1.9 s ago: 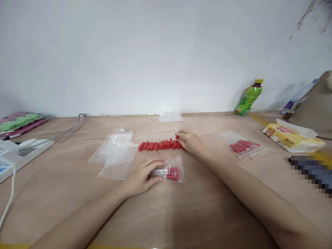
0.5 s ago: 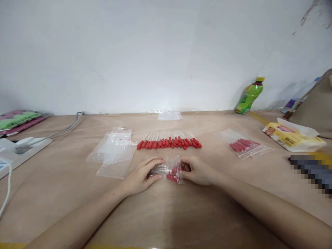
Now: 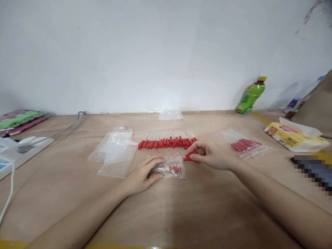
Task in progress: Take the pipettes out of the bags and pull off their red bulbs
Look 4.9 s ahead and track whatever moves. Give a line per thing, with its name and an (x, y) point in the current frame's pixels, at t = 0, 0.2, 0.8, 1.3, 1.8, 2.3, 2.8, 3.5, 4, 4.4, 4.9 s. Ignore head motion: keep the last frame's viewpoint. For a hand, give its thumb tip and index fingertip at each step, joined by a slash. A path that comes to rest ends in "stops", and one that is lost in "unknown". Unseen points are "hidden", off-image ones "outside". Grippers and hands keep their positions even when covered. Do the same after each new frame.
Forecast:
clear zip bag: (168, 167) (168, 167) (168, 167) (168, 167) (168, 167) (165, 170) (166, 171) (154, 166) (110, 152) (104, 154) (96, 157)
clear zip bag: (240, 142) (240, 142) (240, 142) (240, 142) (240, 142) (240, 142) (240, 142) (235, 140) (231, 123) (166, 161) (158, 173)
bunch of red-bulb pipettes: (186, 158) (202, 140) (191, 139) hidden hidden hidden hidden hidden hidden hidden hidden
red-bulb pipette: (170, 168) (170, 168) (170, 168) (170, 168) (168, 165) (197, 127) (172, 138) hidden hidden hidden hidden
left hand: (161, 175)/(166, 162) (161, 175)/(166, 161) (162, 175)/(166, 162) (162, 175)/(166, 161) (161, 175)/(167, 161) (160, 183)/(166, 168) (164, 178)/(171, 166) (151, 154)/(149, 156) (114, 144)/(107, 137) (135, 151)/(129, 139) (126, 144)/(125, 136)
right hand: (190, 156)/(189, 155) (206, 139)/(204, 136) (190, 140)/(189, 138) (182, 169)/(186, 171) (181, 166)/(178, 167) (207, 125)/(209, 128) (171, 139)/(176, 139) (228, 140)/(235, 139) (231, 123)/(233, 124) (173, 163)/(176, 169) (162, 174)/(165, 173)

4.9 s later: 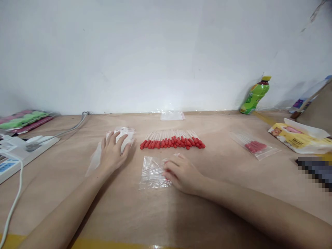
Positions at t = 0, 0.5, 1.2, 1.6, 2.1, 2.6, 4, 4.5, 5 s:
clear zip bag: (160, 173) (166, 170) (165, 170) (165, 171) (164, 171) (163, 171) (164, 170) (164, 167) (165, 167)
left hand: (129, 144)/(128, 136) (175, 172)/(181, 162) (172, 166)/(179, 165) (174, 166)/(179, 166) (174, 167)/(179, 167) (173, 167)/(178, 169) (164, 168)/(170, 160) (165, 178)/(164, 153) (166, 180)/(166, 155)
right hand: (164, 173)/(167, 173) (184, 163)/(181, 164) (182, 170)/(180, 172) (182, 170)/(184, 173) (182, 170)/(184, 173) (181, 172)/(180, 172) (179, 166)/(175, 169) (171, 168)/(170, 164) (169, 172)/(169, 164)

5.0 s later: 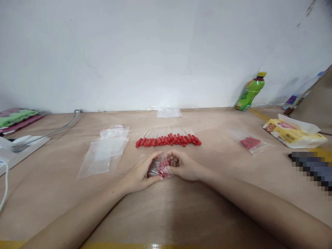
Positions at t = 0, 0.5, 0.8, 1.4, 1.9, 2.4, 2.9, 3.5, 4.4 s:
bunch of red-bulb pipettes: (162, 165) (171, 159) (170, 162) (170, 121) (163, 138) hidden hidden hidden hidden
bunch of red-bulb pipettes: (160, 172) (160, 172) (160, 172) (160, 172) (160, 172) (160, 172) (163, 171) (168, 165) (169, 120)
left hand: (162, 178)/(162, 153) (161, 178)/(161, 155) (161, 178)/(162, 155) (160, 178)/(162, 160) (160, 178)/(163, 161) (162, 178)/(163, 158) (162, 176)/(164, 158) (160, 170)/(164, 158) (162, 174)/(165, 159)
right hand: (165, 170)/(165, 162) (173, 165)/(174, 159) (171, 162)/(172, 159) (176, 124)/(172, 123) (165, 140)/(161, 139) (173, 167)/(173, 166) (169, 176)/(169, 174) (172, 172)/(169, 162) (172, 122)/(169, 120)

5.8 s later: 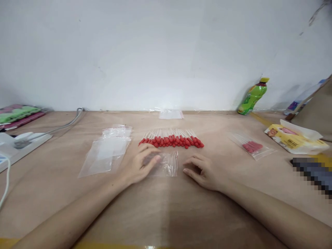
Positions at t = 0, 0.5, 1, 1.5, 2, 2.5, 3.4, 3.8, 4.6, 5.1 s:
clear zip bag: (160, 165) (160, 165) (160, 165) (164, 166) (166, 170) (158, 179) (109, 150) (103, 153) stops
clear zip bag: (251, 146) (251, 146) (251, 146) (251, 146) (251, 146) (246, 142) (165, 169) (171, 170) (165, 168) (163, 169)
left hand: (158, 157)/(161, 153) (156, 135)/(156, 135) (152, 148)/(152, 146) (168, 178)/(177, 161) (167, 166)/(170, 161) (159, 166)/(153, 167) (126, 133)/(122, 130) (173, 176)/(183, 165) (173, 171)/(179, 160) (171, 169)/(179, 167)
right hand: (187, 169)/(185, 166) (188, 171)/(186, 172) (214, 139)/(214, 139) (180, 181)/(182, 174) (211, 145)/(215, 147) (241, 141)/(240, 139) (171, 179)/(170, 177) (185, 161)/(190, 165) (182, 168)/(183, 169) (181, 170)/(178, 173)

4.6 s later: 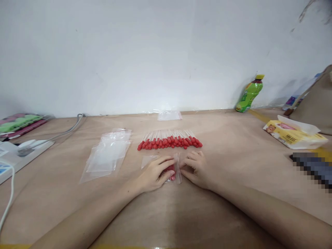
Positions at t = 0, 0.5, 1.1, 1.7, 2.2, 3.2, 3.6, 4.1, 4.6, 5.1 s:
bunch of red-bulb pipettes: (169, 172) (169, 172) (169, 172) (169, 172) (169, 172) (172, 165) (173, 164) (210, 137) (201, 136) (203, 140)
left hand: (172, 171)/(178, 160) (171, 170)/(178, 168) (172, 174)/(175, 173) (162, 165)/(168, 163) (162, 176)/(165, 159) (163, 173)/(166, 162) (162, 172)/(166, 164) (162, 173)/(165, 163) (162, 171)/(165, 161) (162, 172)/(166, 159)
right hand: (182, 168)/(183, 169) (180, 171)/(177, 174) (182, 172)/(180, 177) (182, 181)/(181, 179) (178, 168)/(174, 159) (180, 172)/(178, 166) (178, 166)/(177, 163) (219, 137)/(214, 134) (206, 139)/(201, 135) (207, 146)/(204, 140)

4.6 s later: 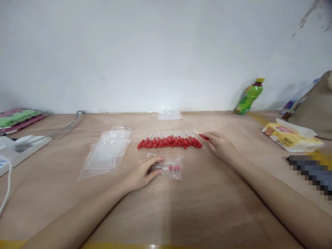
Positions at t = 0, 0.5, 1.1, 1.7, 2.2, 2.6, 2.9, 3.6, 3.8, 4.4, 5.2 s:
clear zip bag: (166, 167) (166, 166) (166, 167) (168, 168) (169, 167) (169, 167) (169, 168) (162, 172) (162, 174) (109, 151) (105, 152)
red-bulb pipette: (170, 168) (170, 168) (170, 168) (174, 166) (210, 128) (204, 138) (206, 140) stops
left hand: (162, 170)/(165, 160) (162, 171)/(166, 158) (162, 171)/(165, 159) (163, 179)/(168, 160) (164, 179)/(168, 162) (164, 179)/(168, 162) (163, 180)/(168, 163) (151, 160)/(151, 157) (151, 162)/(148, 163) (102, 144)/(105, 141) (116, 141)/(108, 136)
right hand: (206, 140)/(201, 136) (207, 147)/(203, 141) (205, 142)/(207, 135) (181, 167)/(182, 167) (215, 130)/(219, 129) (203, 139)/(204, 139) (192, 157)/(188, 150) (185, 188)/(175, 178) (185, 191)/(174, 178) (184, 181)/(175, 167) (208, 138)/(209, 137)

